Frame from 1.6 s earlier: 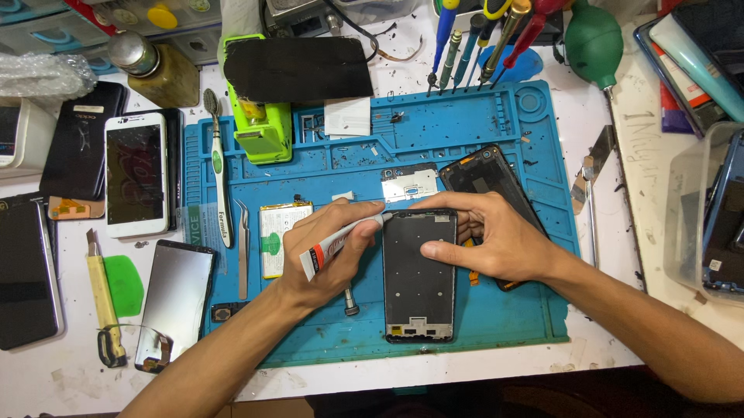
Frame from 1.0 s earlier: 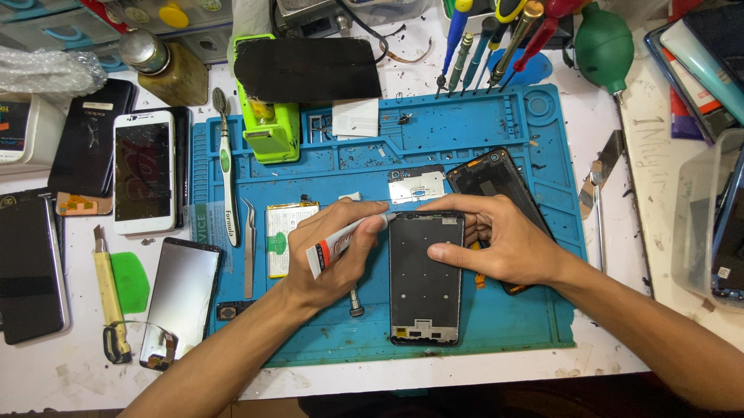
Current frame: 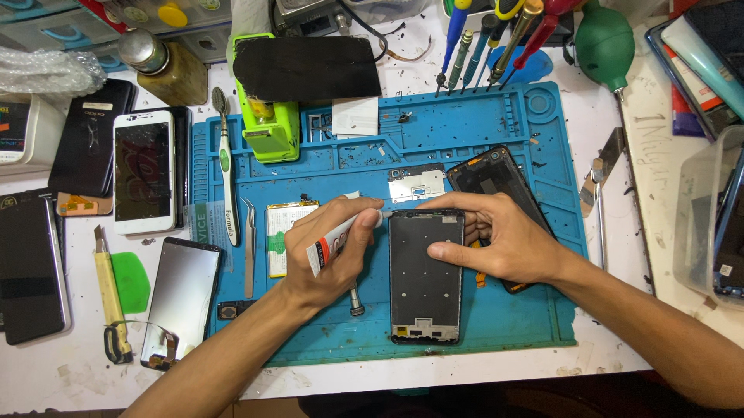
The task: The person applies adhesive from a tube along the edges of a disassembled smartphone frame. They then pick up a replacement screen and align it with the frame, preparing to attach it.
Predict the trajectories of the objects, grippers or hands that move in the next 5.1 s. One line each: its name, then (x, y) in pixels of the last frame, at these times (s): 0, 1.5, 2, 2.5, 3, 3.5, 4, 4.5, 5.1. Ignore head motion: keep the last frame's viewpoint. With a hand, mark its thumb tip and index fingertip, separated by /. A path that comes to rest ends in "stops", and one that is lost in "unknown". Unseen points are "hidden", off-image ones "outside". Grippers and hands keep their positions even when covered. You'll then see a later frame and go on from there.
left hand: (367, 210)/(385, 201) (368, 207)/(382, 203) (367, 204)/(378, 206) (367, 203)/(376, 209) stops

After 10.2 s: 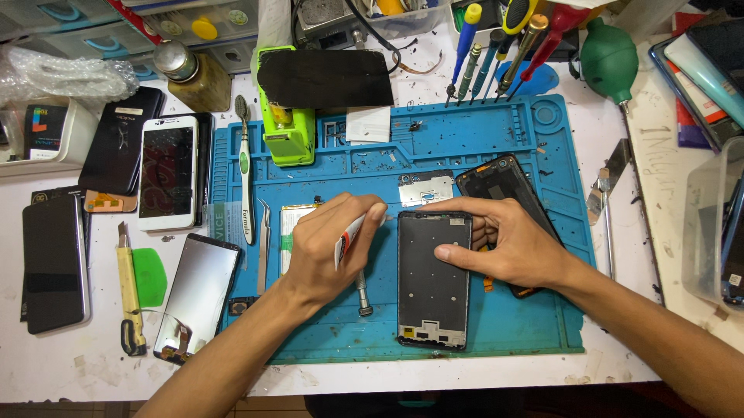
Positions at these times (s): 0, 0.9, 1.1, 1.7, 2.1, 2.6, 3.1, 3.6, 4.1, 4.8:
white and red adhesive tube: (350, 233) (352, 235) (353, 236) (361, 244) (362, 245) (364, 247) (365, 248) (366, 248) (363, 243) (362, 238)
left hand: (380, 207)/(389, 212) (381, 212)/(386, 223) (383, 214)/(388, 227) (388, 220)/(386, 236) (388, 224)/(388, 239) (389, 228)/(387, 244) (390, 230)/(388, 246) (391, 230)/(388, 246) (388, 224)/(385, 241) (385, 219)/(387, 235)

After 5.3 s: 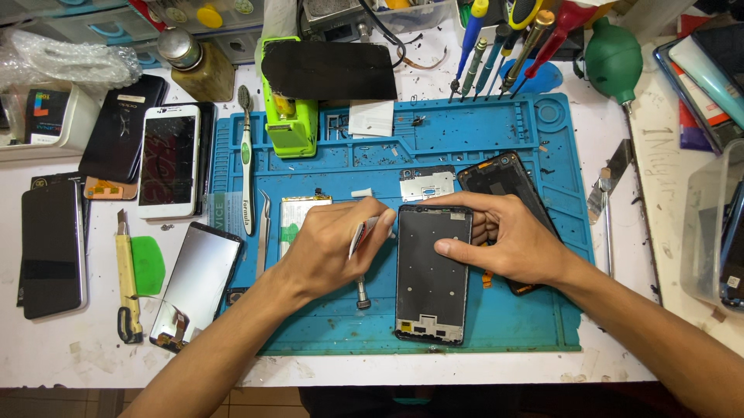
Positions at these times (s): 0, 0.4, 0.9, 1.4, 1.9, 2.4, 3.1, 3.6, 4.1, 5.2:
white and red adhesive tube: (363, 232) (359, 232) (358, 230) (357, 230) (352, 226) (324, 186) (354, 212) (347, 208) (353, 209) (348, 199)
black smartphone frame: (432, 274) (434, 273) (434, 274) (435, 274) (434, 273) (438, 266) (443, 216) (445, 210) (453, 212) (453, 216)
left hand: (387, 213)/(388, 228) (387, 213)/(391, 227) (386, 210)/(390, 224) (386, 205)/(392, 218) (386, 202)/(390, 217) (352, 172)/(371, 194) (380, 206)/(401, 234) (374, 199)/(396, 217) (320, 183)/(395, 211) (339, 173)/(384, 205)
right hand: (439, 245)/(419, 200) (439, 247)/(422, 201) (441, 244)/(423, 199) (441, 245)/(423, 200) (439, 246)/(422, 201) (450, 243)/(431, 184) (466, 238)/(442, 177) (493, 196)/(435, 178) (499, 195)/(426, 197) (494, 196)/(422, 200)

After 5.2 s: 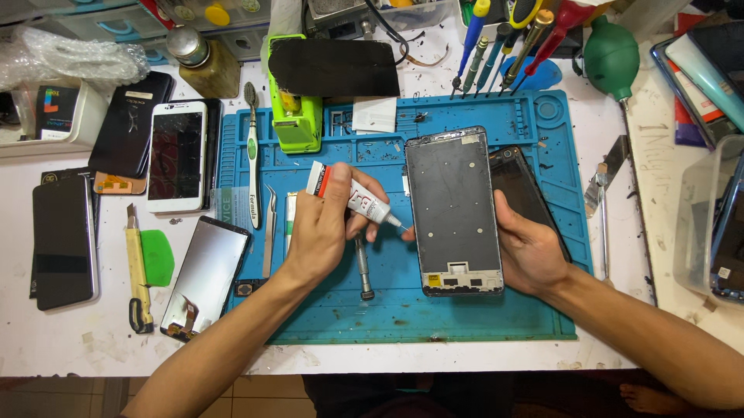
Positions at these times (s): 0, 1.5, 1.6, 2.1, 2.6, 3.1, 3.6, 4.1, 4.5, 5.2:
white and red adhesive tube: (353, 195) (358, 212) (358, 211) (357, 211) (356, 211) (357, 212) (357, 216) (358, 216) (354, 213) (350, 210)
left hand: (345, 170)/(388, 200) (394, 209)/(403, 209) (393, 208)/(404, 210) (392, 207)/(401, 207) (392, 207)/(401, 207) (391, 206)/(401, 206) (393, 208)/(405, 209) (392, 206)/(404, 208) (390, 205)/(401, 203) (386, 201)/(397, 198)
right hand: (494, 191)/(424, 196) (513, 198)/(428, 202) stops

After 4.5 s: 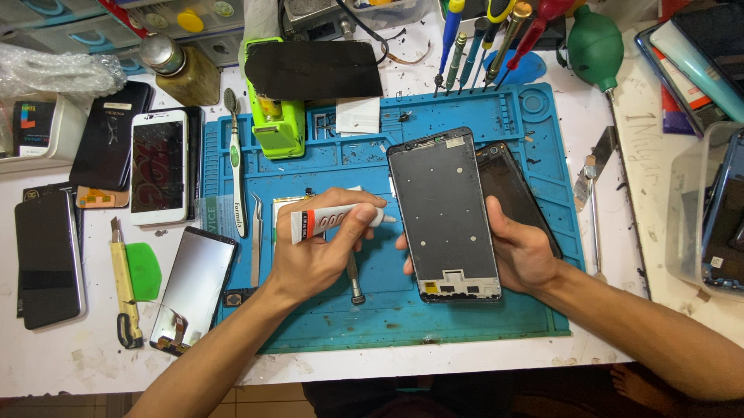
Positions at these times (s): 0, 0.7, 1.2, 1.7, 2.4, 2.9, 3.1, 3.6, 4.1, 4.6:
left hand: (371, 210)/(383, 206) (367, 206)/(379, 202) (364, 203)/(376, 199) (362, 201)/(376, 199) (364, 204)/(379, 200) (362, 199)/(373, 198) (358, 196)/(372, 196) (359, 193)/(373, 195) (362, 196)/(376, 198) (378, 214)/(391, 220)

